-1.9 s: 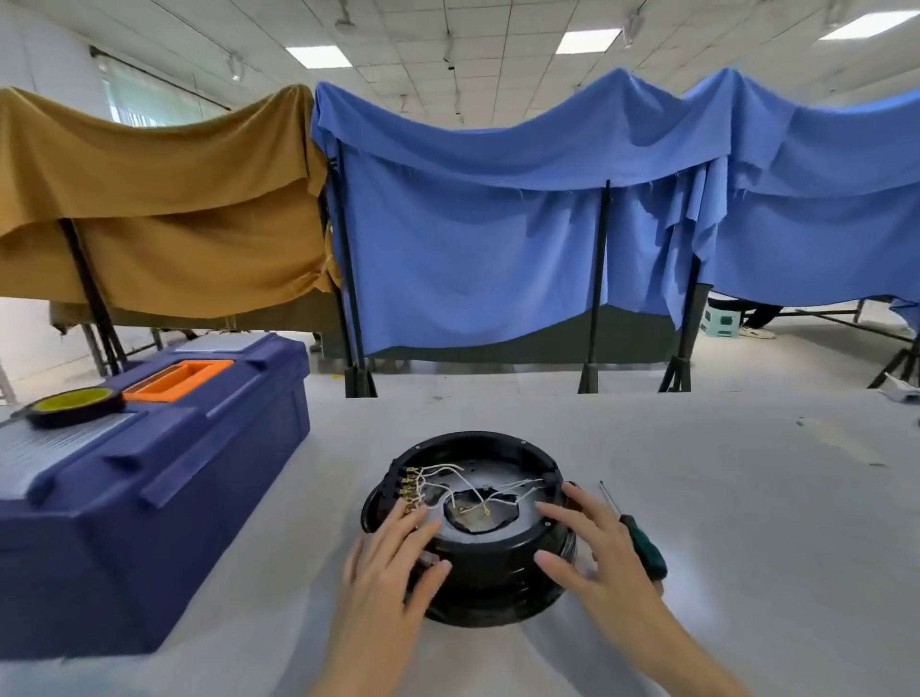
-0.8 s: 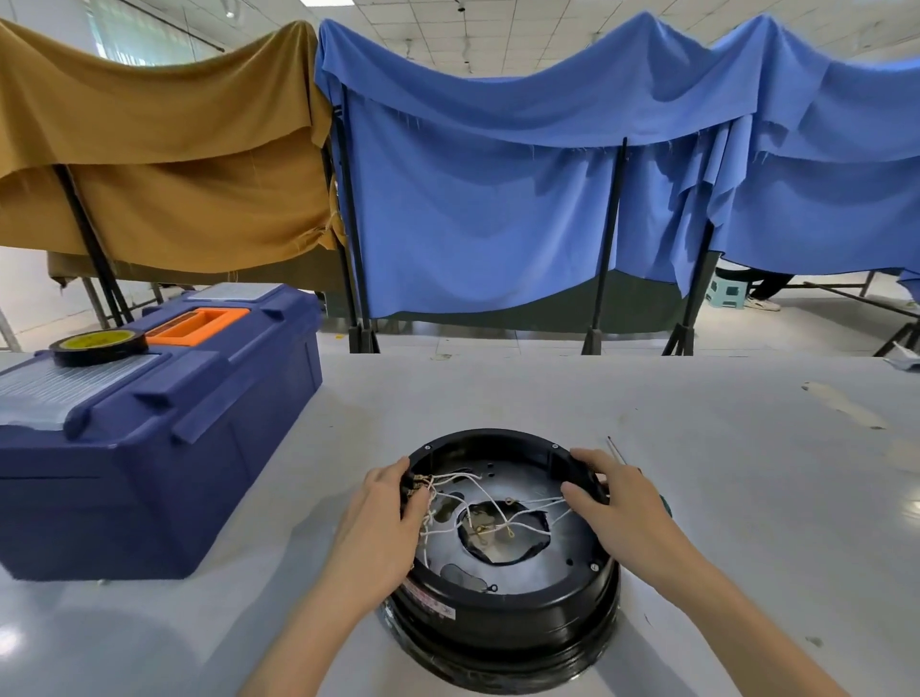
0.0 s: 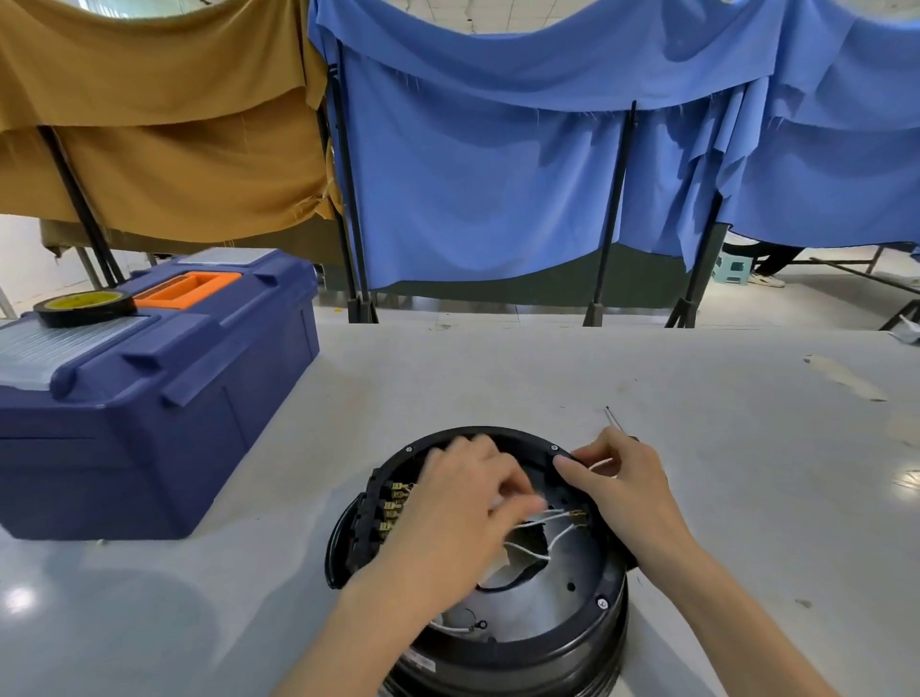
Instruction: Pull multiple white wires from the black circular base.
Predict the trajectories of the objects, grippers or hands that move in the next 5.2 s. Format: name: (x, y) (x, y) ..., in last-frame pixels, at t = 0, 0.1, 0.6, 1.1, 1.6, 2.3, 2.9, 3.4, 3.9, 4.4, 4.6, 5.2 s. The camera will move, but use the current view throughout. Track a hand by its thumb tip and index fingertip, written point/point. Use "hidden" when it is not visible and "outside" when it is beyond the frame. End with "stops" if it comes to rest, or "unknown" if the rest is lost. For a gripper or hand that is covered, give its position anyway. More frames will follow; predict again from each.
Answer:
black circular base: (486, 563) (485, 563) (480, 565) (472, 569) stops
long white wire with brass connector: (540, 555) (543, 551) (556, 532) (559, 523) (561, 518) (562, 520) (526, 481) (479, 430) (523, 562) (545, 541) (552, 533) (550, 527)
left hand: (550, 494)/(531, 488) (600, 554)/(560, 534) (580, 540)/(557, 539) (568, 518)/(550, 545) (536, 518)/(541, 506) (535, 529)/(546, 521) (513, 491)/(534, 511) (486, 437)/(495, 443) (538, 567)/(520, 524) (564, 522)/(548, 507) (563, 506)/(552, 499) (529, 499)/(554, 496)
right hand: (553, 458)/(576, 471) (554, 458)/(575, 470) (560, 473)/(560, 457) (554, 473)/(543, 447) stops

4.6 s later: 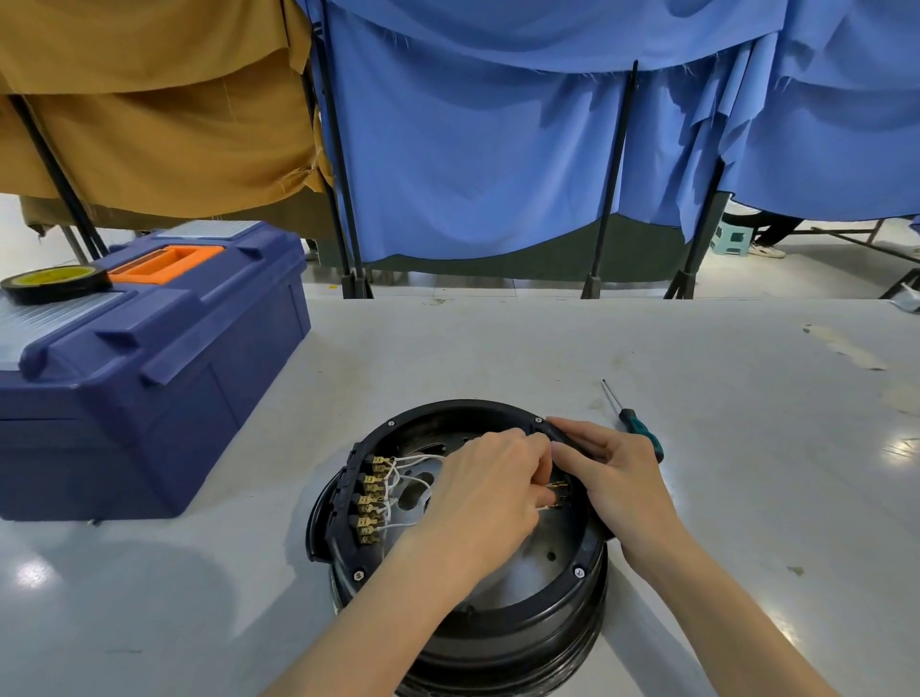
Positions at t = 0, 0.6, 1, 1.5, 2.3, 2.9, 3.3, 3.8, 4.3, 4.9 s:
long white wire with brass connector: (548, 506) (545, 500) (538, 507) (529, 515) (534, 495) (525, 535) (528, 514) (524, 511) (515, 528) hidden
left hand: (559, 479)/(548, 473) (524, 473)/(549, 470) (522, 485)/(539, 469) (504, 490)/(526, 476) (504, 481)/(520, 486) (527, 492)/(510, 480) (486, 480)/(508, 485) (493, 472)/(494, 484) (483, 476)/(496, 481) (543, 474)/(551, 469)
right hand: (550, 447)/(540, 417) (548, 447)/(542, 419) (549, 446)/(543, 418) (550, 447)/(541, 417) (553, 449)/(539, 418) (554, 450)/(539, 419) (553, 451)/(540, 421) (550, 449)/(539, 419) (546, 445)/(535, 417) (544, 449)/(539, 437)

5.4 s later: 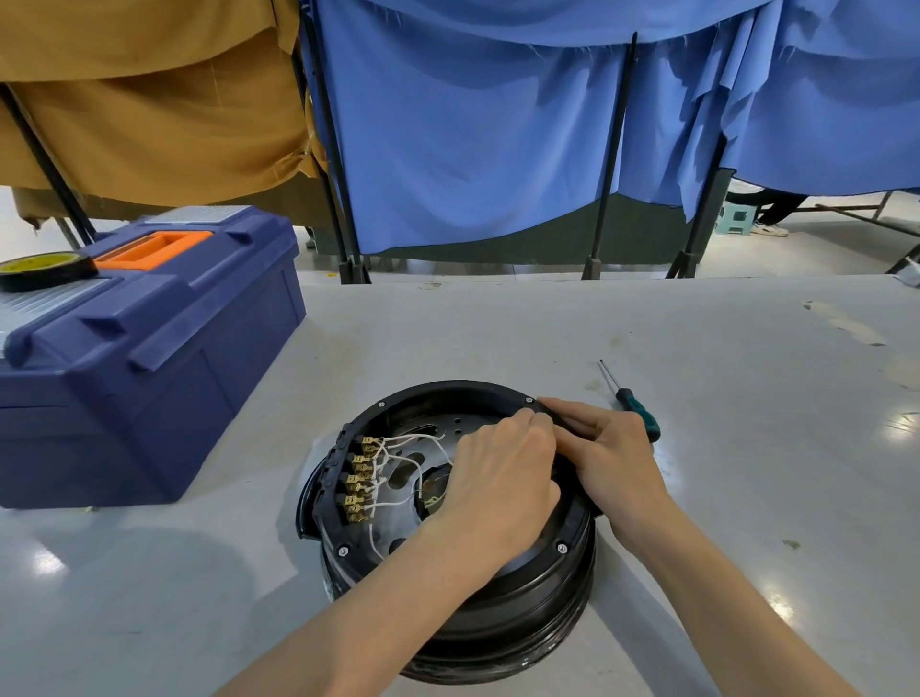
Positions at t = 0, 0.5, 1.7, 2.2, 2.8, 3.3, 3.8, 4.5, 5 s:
short white wire with terminals: hidden hidden hidden hidden hidden (522, 439) (495, 413) (516, 409) (512, 424)
left hand: (534, 453)/(543, 442) (528, 449)/(541, 440) (523, 447)/(537, 432) (529, 451)/(540, 449) (527, 453)/(538, 434) (517, 425)/(522, 430) (538, 381)/(544, 375) (514, 393)/(519, 372) (489, 469)/(477, 456)
right hand: (535, 426)/(534, 402) (537, 425)/(535, 401) (536, 425)/(534, 406) (538, 427)/(531, 412) (535, 427)/(531, 416) (534, 420)/(529, 397) (526, 408)/(512, 401) (503, 414)/(498, 420) (511, 415)/(510, 428)

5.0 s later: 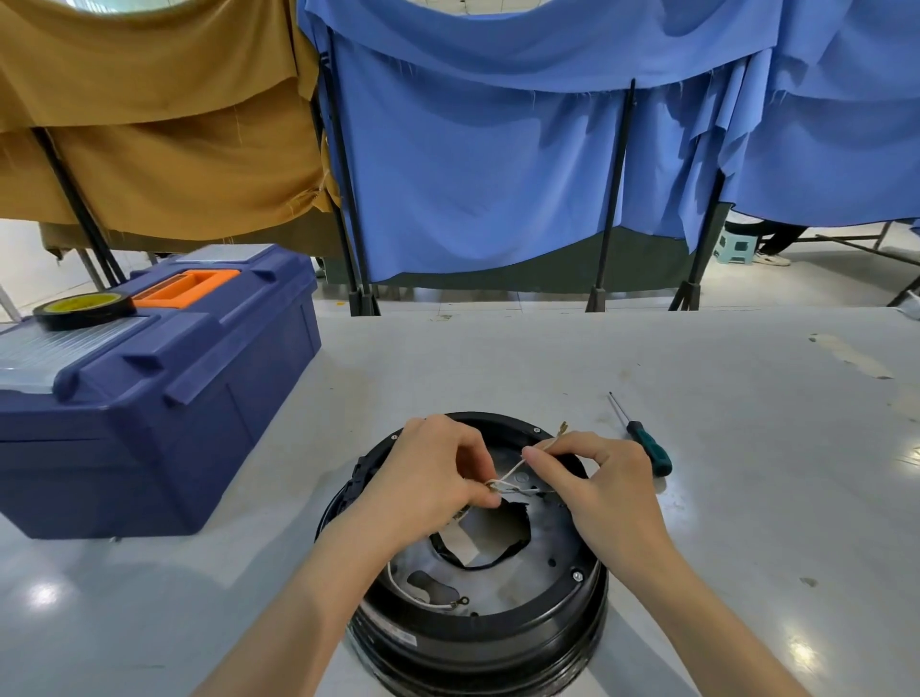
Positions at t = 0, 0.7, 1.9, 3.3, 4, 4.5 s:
short white wire with terminals: (526, 458) (572, 418) (575, 408) stops
short white wire with terminals: (523, 490) (523, 490) (523, 490) (541, 492) stops
left hand: (504, 503)/(493, 489) (491, 433)/(488, 429) (446, 424)/(455, 392) (525, 484)/(542, 487) (526, 489)/(538, 495) (529, 485)/(537, 495)
right hand: (526, 449)/(524, 462) (598, 399)/(580, 412) (601, 394)/(594, 400) (533, 439)/(521, 420) stops

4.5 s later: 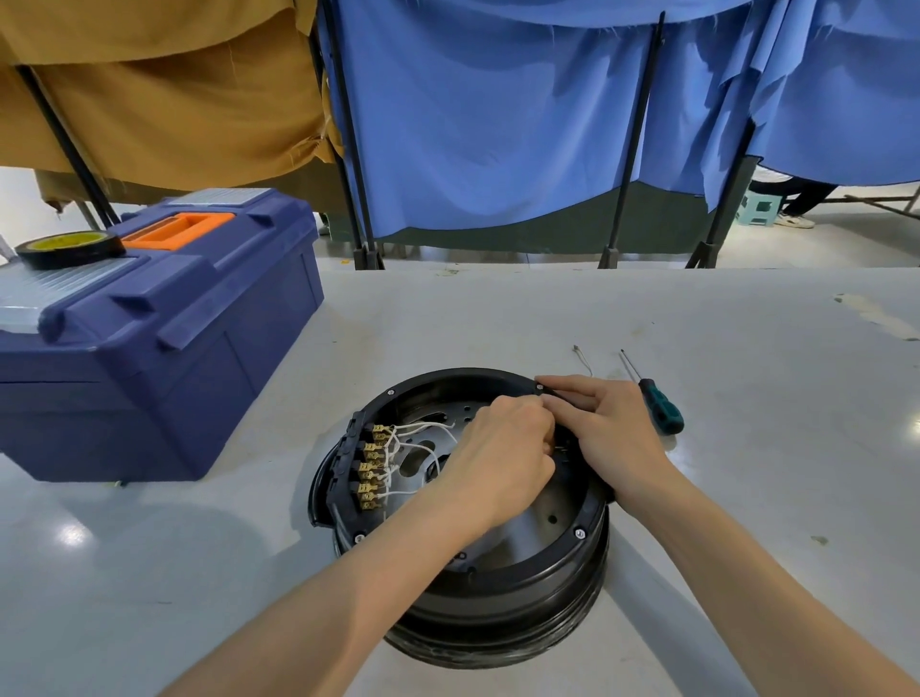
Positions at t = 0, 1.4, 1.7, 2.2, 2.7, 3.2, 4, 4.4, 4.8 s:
black circular base: (467, 512) (467, 497) (467, 497) (469, 500) (489, 506) (549, 527) (564, 522) (561, 528) (562, 531)
short white wire with terminals: (553, 447) (612, 337) (603, 351) (596, 354) stops
white wire with brass ring terminal: (437, 425) (437, 425) (437, 425) (437, 425) (437, 425) (437, 425) (539, 447) (530, 451) (530, 456)
left hand: (537, 439)/(545, 449) (481, 365)/(474, 335) (473, 372)/(472, 353) (471, 367)/(469, 353) (436, 383)/(438, 368) (469, 386)/(478, 392) (476, 388)/(499, 388) (471, 396)/(491, 388) (470, 395)/(487, 382)
right hand: (542, 400)/(534, 380) (611, 366)/(610, 374) (621, 377)/(611, 382) (576, 341)/(574, 372) (552, 407)/(536, 402) (579, 398)/(590, 388) (472, 441)/(470, 441) stops

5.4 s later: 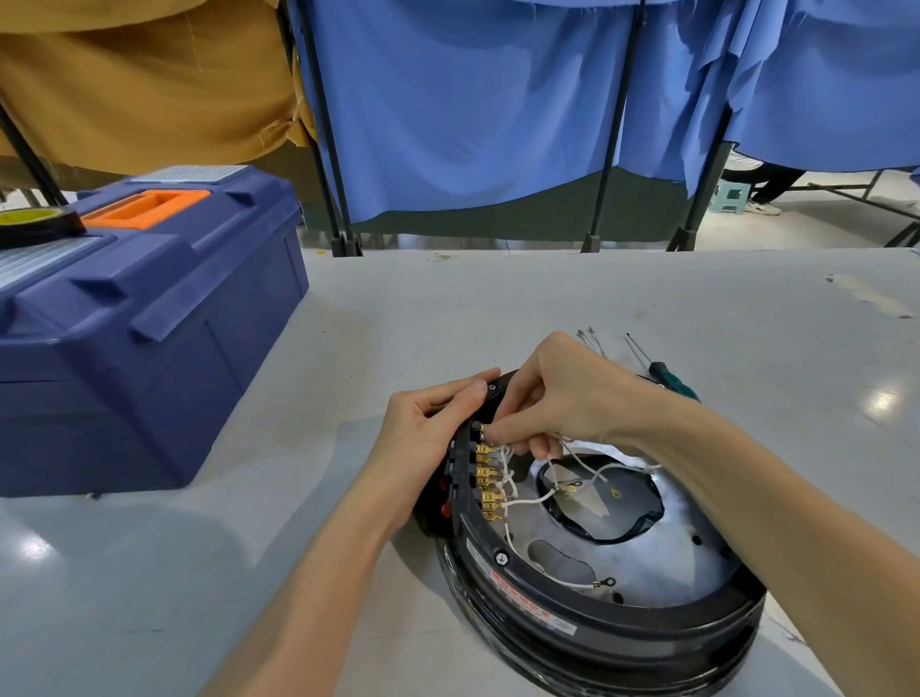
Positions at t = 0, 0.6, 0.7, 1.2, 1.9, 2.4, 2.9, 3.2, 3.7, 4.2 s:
white wire with brass ring terminal: (566, 448) (559, 457) (557, 458) (567, 462) (563, 446) (561, 447) (598, 478) stops
left hand: (485, 387)/(499, 374) (483, 393)/(426, 451) (482, 393)/(427, 449) (483, 393)/(439, 444) (482, 393)/(432, 446) (474, 401)/(408, 457) (472, 407)/(414, 468) stops
right hand: (486, 435)/(499, 439) (481, 440)/(492, 448) (483, 441)/(495, 449) (488, 441)/(505, 445) (497, 440)/(508, 451) (497, 425)/(498, 430) (482, 464)/(495, 465) (478, 460)/(499, 465) (475, 453)/(500, 459) (479, 452)/(503, 460)

